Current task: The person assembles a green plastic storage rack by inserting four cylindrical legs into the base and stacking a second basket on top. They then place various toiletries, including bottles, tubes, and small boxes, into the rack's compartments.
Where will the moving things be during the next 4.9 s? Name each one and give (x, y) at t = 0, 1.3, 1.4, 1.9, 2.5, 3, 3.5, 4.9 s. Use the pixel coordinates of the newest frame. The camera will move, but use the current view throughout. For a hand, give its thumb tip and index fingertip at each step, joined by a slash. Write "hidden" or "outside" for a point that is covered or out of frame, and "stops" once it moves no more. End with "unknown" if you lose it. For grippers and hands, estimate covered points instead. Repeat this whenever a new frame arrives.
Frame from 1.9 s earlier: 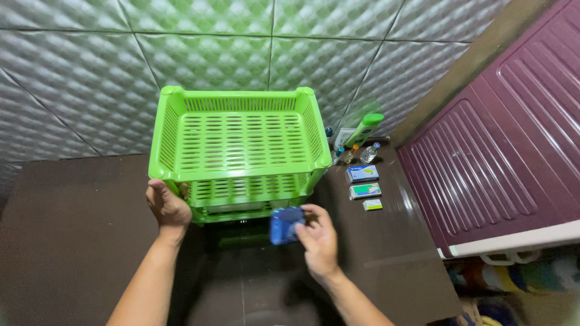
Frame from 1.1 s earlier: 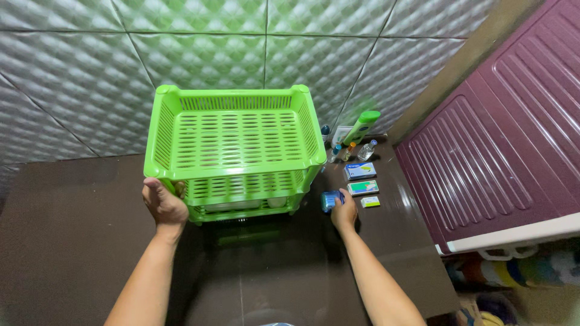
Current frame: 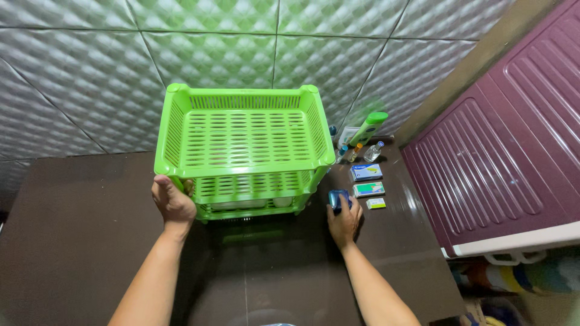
small dark blue case: (337, 199) (334, 176) stops
small clear square box: hidden hidden hidden hidden (316, 220) (337, 202) stops
cream oval glasses case with black logo: (283, 202) (283, 202) (283, 202) (283, 202) (283, 202) (283, 202) (283, 202) (283, 226)
right hand: (328, 207)/(340, 194) (225, 175)/(232, 164) (221, 170)/(227, 161) (215, 170)/(215, 157) (308, 235)/(322, 212) (345, 213)/(336, 194) (336, 212)/(336, 202) (286, 251)/(289, 225)

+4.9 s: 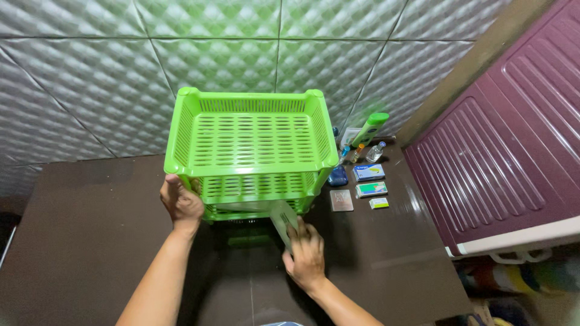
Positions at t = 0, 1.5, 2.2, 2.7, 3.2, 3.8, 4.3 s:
cream oval glasses case with black logo: (286, 224) (393, 238) stops
translucent rectangular glasses case: (243, 207) (243, 207) (240, 205) (248, 207) (325, 244) (348, 249) (347, 227)
right hand: (289, 248)/(292, 223) (281, 233)/(279, 218) (250, 206)/(253, 179) (259, 220)/(260, 194) (336, 261)/(345, 237) (362, 263)/(359, 236) (361, 238)/(358, 215)

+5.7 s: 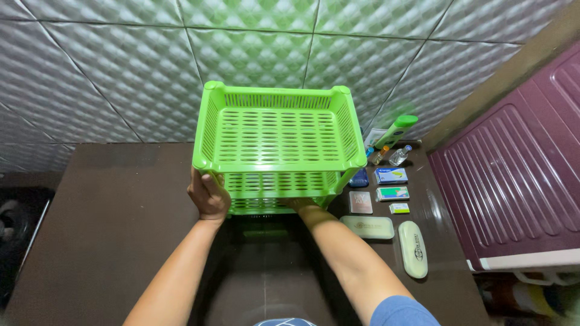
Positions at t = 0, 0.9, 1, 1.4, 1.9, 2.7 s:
blue-gray rectangular case: hidden (334, 257) (347, 260) (358, 258) (362, 260) (371, 273)
left hand: (205, 171)/(211, 159) (201, 169)/(206, 159) (201, 168)/(206, 160) (203, 170)/(207, 159) (201, 171)/(208, 163) (192, 167)/(214, 173)
right hand: (274, 178)/(271, 162) (360, 277)/(348, 250) (372, 278)/(361, 252) (387, 277)/(369, 251) (382, 279)/(374, 250) (205, 184)/(182, 152)

